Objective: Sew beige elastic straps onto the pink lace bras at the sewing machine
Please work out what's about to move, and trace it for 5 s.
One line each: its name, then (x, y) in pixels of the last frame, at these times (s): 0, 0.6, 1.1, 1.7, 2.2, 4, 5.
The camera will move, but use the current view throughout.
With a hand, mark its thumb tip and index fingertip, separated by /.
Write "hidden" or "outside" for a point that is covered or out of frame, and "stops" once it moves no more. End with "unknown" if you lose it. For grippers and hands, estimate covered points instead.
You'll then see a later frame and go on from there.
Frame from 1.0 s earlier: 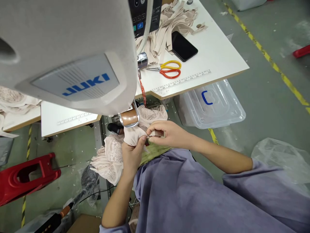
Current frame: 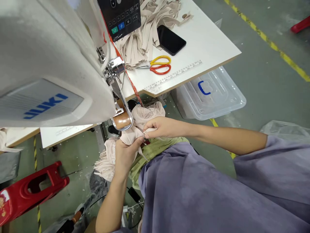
pink lace bra: (139, 127) (132, 133) (116, 133) (120, 130) (120, 128) (126, 124) (127, 126)
left hand: (143, 137)/(141, 138) (109, 165)/(121, 140) (130, 144)/(119, 129) (126, 137)/(122, 122) (127, 136)/(123, 120) (129, 128)/(119, 115) (142, 135)/(110, 125)
right hand: (145, 136)/(145, 138) (139, 134)/(137, 138) (125, 122)/(131, 122) (122, 119)/(120, 120) (127, 119)/(122, 120) (115, 102)/(110, 97) (131, 111)/(133, 108)

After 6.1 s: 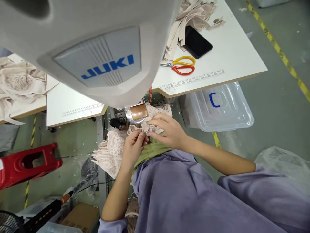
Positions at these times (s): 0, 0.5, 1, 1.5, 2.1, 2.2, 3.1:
pink lace bra: (151, 122) (151, 119) (158, 116) (145, 125) (147, 124) (144, 125) (142, 127)
red and yellow scissors: (180, 65) (180, 65) (180, 65) (181, 122) (165, 136) (168, 136) (165, 133)
left hand: (145, 132)/(147, 141) (145, 131)/(147, 140) (144, 126)/(142, 136) (135, 129)/(136, 133) (136, 134)/(136, 138) (134, 131)/(134, 138) (129, 129)/(131, 138)
right hand: (151, 131)/(147, 124) (150, 131)/(147, 130) (179, 73)/(174, 65) (179, 125)/(175, 115) (166, 139)/(160, 134) (170, 141)/(164, 132) (167, 136)/(161, 129)

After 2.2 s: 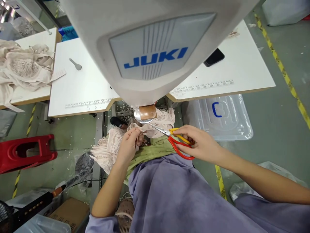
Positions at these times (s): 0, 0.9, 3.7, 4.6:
pink lace bra: (153, 125) (150, 127) (147, 117) (149, 117)
red and yellow scissors: (175, 139) (173, 135) hidden (213, 48)
left hand: (142, 130)/(141, 137) (138, 128)/(137, 137) (152, 128)/(146, 109) (149, 129)/(145, 110)
right hand: (176, 144)/(171, 134) (174, 138)/(168, 131) (147, 89)/(144, 90) (149, 88)/(151, 90)

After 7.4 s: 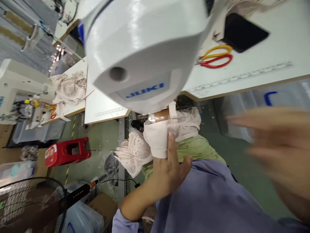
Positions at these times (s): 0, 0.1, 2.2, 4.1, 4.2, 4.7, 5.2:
pink lace bra: (170, 129) (177, 131) (212, 115) (176, 117) stops
pink lace bra: hidden hidden (143, 145) (142, 167) (172, 181) (215, 147) (206, 142)
left hand: (189, 154)/(173, 131) (208, 163)/(192, 139) (176, 122)/(180, 115) (142, 170)/(144, 178) (157, 159)/(155, 155) (200, 133)/(196, 143) (187, 131)/(186, 140)

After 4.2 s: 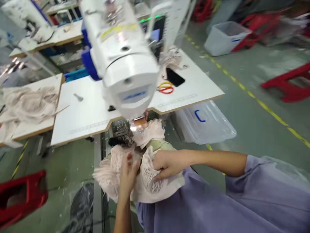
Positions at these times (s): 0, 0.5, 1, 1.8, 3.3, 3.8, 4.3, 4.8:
pink lace bra: (156, 176) (177, 143) (172, 141) (178, 146) (152, 136) stops
left hand: (141, 162)/(139, 161) (167, 134)/(166, 142) (159, 134)/(160, 142) (179, 141)/(182, 151) (142, 127)/(141, 121) (143, 123)/(145, 121) (145, 121)/(146, 121) (145, 121)/(146, 121)
right hand: (153, 186)/(160, 181) (159, 75)/(160, 77) (149, 67)/(146, 68) (173, 124)/(166, 125) (140, 107)/(140, 108) (139, 108)/(141, 107) (140, 108)/(138, 107) (140, 108)/(140, 108)

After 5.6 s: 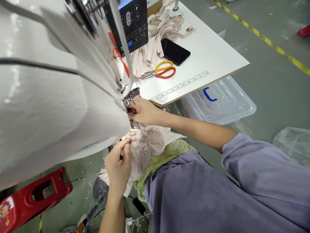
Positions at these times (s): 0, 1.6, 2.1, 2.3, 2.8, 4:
left hand: (126, 145)/(130, 140) (126, 141)/(128, 135) (126, 141)/(127, 135) (125, 141)/(128, 134) (125, 142)/(126, 137) (129, 135)/(124, 135)

